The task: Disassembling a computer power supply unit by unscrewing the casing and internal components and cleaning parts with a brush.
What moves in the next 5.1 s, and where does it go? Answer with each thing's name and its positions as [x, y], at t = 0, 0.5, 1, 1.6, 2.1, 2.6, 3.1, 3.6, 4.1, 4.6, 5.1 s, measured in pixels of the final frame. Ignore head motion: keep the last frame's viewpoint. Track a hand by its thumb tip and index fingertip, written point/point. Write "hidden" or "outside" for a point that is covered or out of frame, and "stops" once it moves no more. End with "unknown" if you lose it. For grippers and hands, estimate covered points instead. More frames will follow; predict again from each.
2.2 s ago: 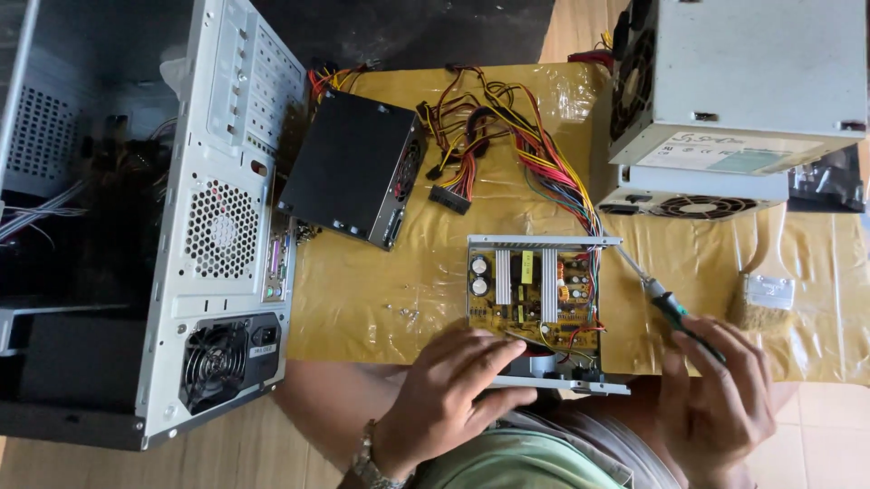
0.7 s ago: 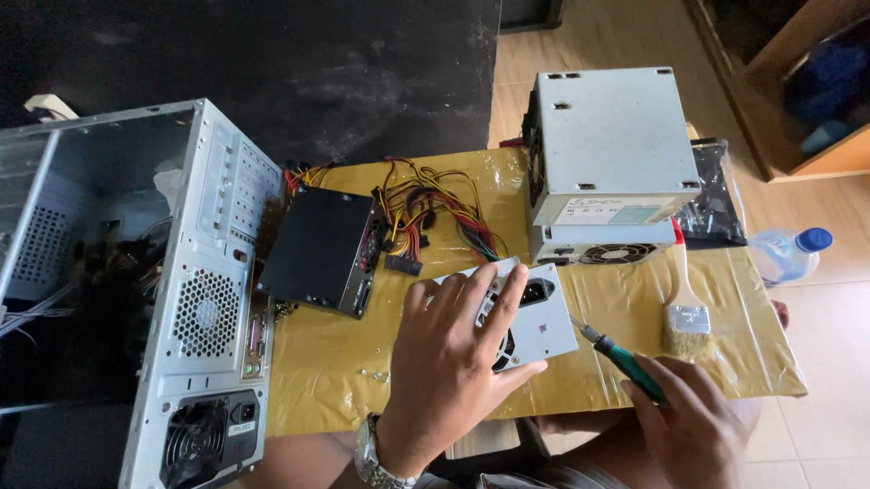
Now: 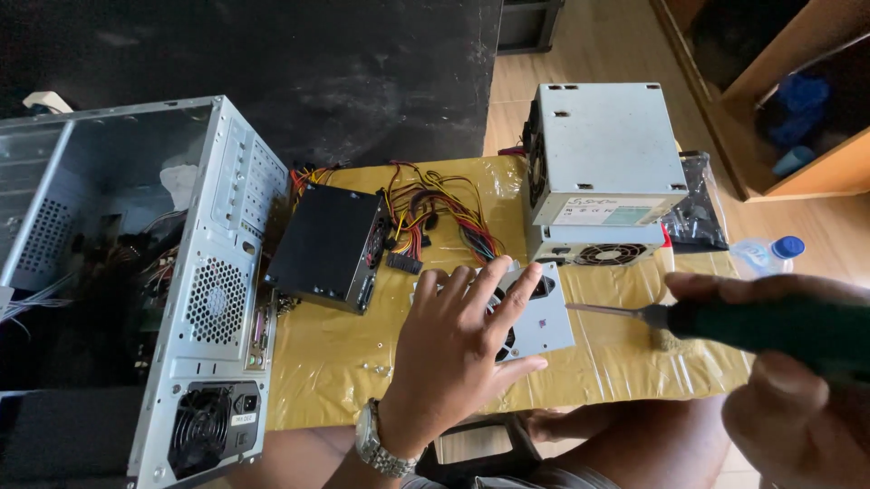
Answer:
green-handled screwdriver: [707, 319] [656, 273] [620, 289] [629, 254] [642, 259] stops
left hand: [544, 366]/[536, 262] [542, 361]/[536, 260] [539, 358]/[533, 259] [556, 347]/[526, 262] [556, 307]/[549, 268] [550, 293]/[549, 273] stops
right hand: [763, 331]/[736, 296] [698, 291]/[782, 228] [632, 323]/[665, 239] [652, 266]/[718, 206] [694, 272]/[724, 194] [716, 279]/[751, 185] [725, 268]/[758, 191] [699, 259]/[749, 185] [686, 269]/[742, 209] [690, 261]/[752, 189] [669, 253]/[762, 178]

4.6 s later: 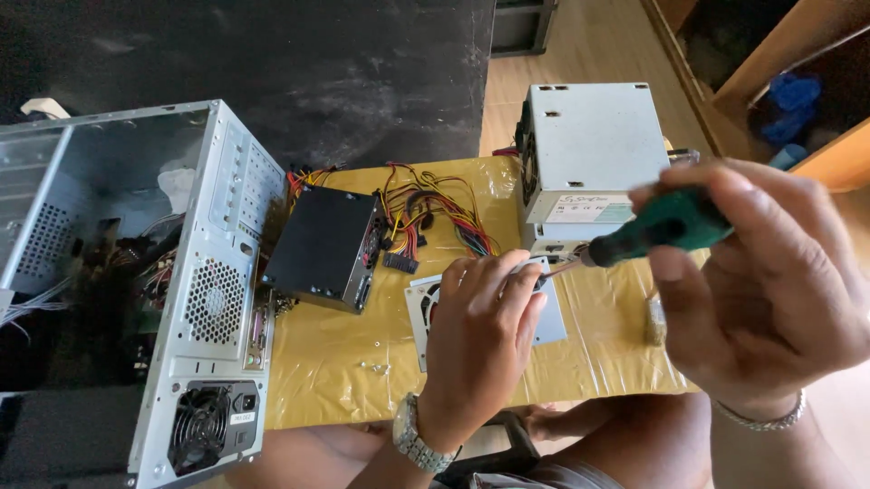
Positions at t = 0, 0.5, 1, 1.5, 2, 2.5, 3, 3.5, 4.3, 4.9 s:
green-handled screwdriver: [623, 244] [621, 247] [625, 252] [655, 248] [624, 258] [581, 272] [567, 273] stops
left hand: [538, 292]/[538, 272] [537, 292]/[538, 271] [539, 293]/[538, 269] [538, 292]/[540, 270] [537, 294]/[532, 268] [534, 300]/[522, 275] stops
right hand: [663, 252]/[717, 182] [644, 245]/[726, 171] [638, 258]/[718, 160] [703, 250]/[806, 161] [597, 276]/[577, 265] [566, 279]/[560, 288] [566, 278]/[555, 285] [553, 284]/[555, 283] [542, 293]/[548, 282] [558, 284]/[547, 282]

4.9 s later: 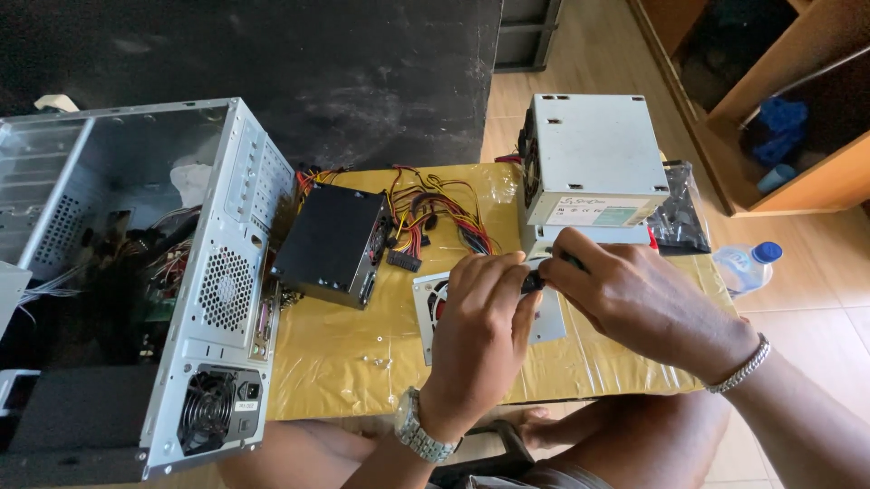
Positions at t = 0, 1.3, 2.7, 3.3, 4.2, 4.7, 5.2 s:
open silver power supply with red fan: [489, 307] [490, 309] [492, 299] [476, 271] [502, 303] [497, 305] [492, 306]
green-handled screwdriver: [574, 262] [573, 263] [658, 396] [669, 427] [690, 396] [655, 337] [629, 310]
left hand: [537, 291]/[529, 267] [537, 293]/[531, 271] [537, 283]/[529, 264] [515, 249]/[504, 230] [512, 290]/[507, 271] [511, 290]/[505, 264] [517, 293]/[513, 270]
right hand: [562, 277]/[552, 275] [565, 281]/[550, 276] [640, 382]/[628, 347] [658, 412]/[660, 363] [723, 384]/[740, 353] [711, 352]/[749, 317] [682, 333]/[726, 280]

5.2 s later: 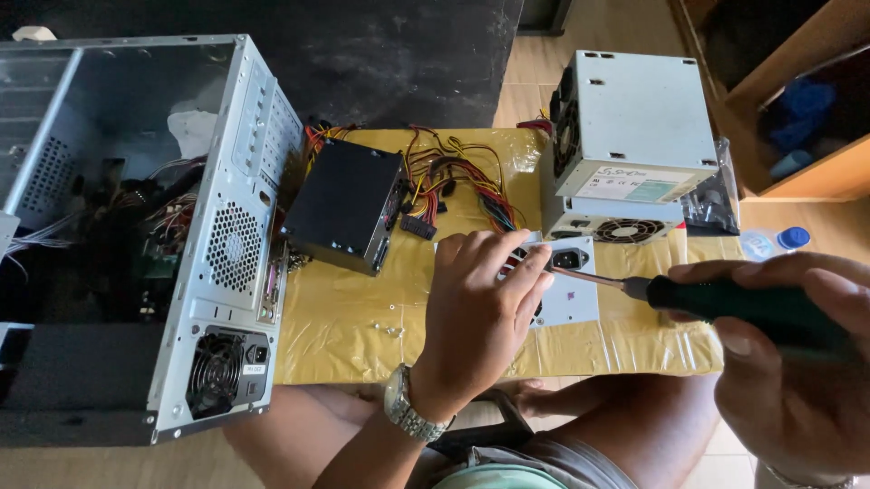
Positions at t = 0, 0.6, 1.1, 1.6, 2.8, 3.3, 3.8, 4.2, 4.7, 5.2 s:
green-handled screwdriver: [687, 296] [660, 289] [652, 259] [657, 267] [669, 252] [640, 267] [642, 261] [638, 269] [636, 268] [644, 273]
left hand: [548, 270]/[546, 245] [543, 269]/[540, 252] [545, 269]/[543, 251] [550, 268]/[543, 249] [542, 275]/[560, 234] [541, 275]/[562, 236] [544, 276]/[557, 242] stops
right hand: [743, 323]/[819, 270] [657, 312]/[764, 236] [689, 282]/[714, 217] [666, 292]/[771, 205] [688, 278]/[743, 205] [663, 306]/[687, 231] [678, 282]/[689, 229] [668, 294]/[690, 221] [665, 290]/[678, 221] [689, 313]/[677, 240]

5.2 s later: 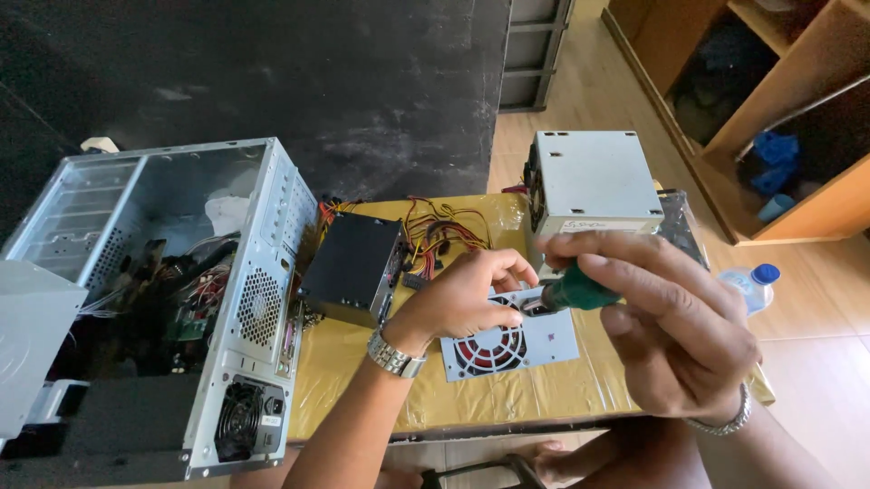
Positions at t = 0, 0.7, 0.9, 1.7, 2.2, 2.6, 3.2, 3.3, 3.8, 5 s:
green-handled screwdriver: [563, 295] [564, 291] [568, 296] [576, 299] [579, 297] [579, 302] [583, 308] [585, 296] stops
left hand: [521, 319]/[534, 289] [520, 320]/[535, 289] [519, 320]/[535, 289] [521, 321]/[537, 289] [521, 322]/[537, 291] [522, 324]/[538, 293] [522, 325]/[542, 295] [526, 328]/[545, 291] [525, 325]/[546, 303] [525, 322]/[548, 304]
right hand: [596, 321]/[582, 269] [576, 302]/[592, 259] [575, 312]/[593, 264] [581, 324]/[594, 266] [589, 316]/[601, 245] [608, 320]/[598, 270] [596, 325]/[604, 250] [583, 313]/[615, 250] [614, 309]/[624, 250] [617, 301]/[628, 254]

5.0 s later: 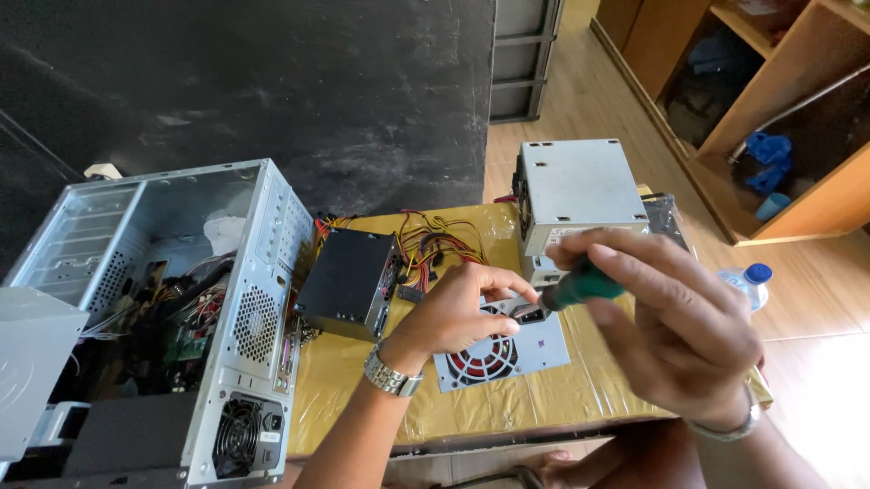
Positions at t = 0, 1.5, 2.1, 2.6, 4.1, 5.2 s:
green-handled screwdriver: [563, 295] [602, 321] [682, 325] [663, 308] [570, 328] [570, 328]
left hand: [514, 326]/[535, 307] [516, 330]/[512, 329] [516, 324]/[514, 325] [527, 319]/[520, 317] [530, 343]/[527, 340] [368, 387]/[369, 372]
right hand: [589, 300]/[595, 255] [630, 351]/[679, 298] [755, 347]/[809, 314] [733, 328]/[772, 302] [556, 402]/[559, 375] [579, 387]/[579, 360]

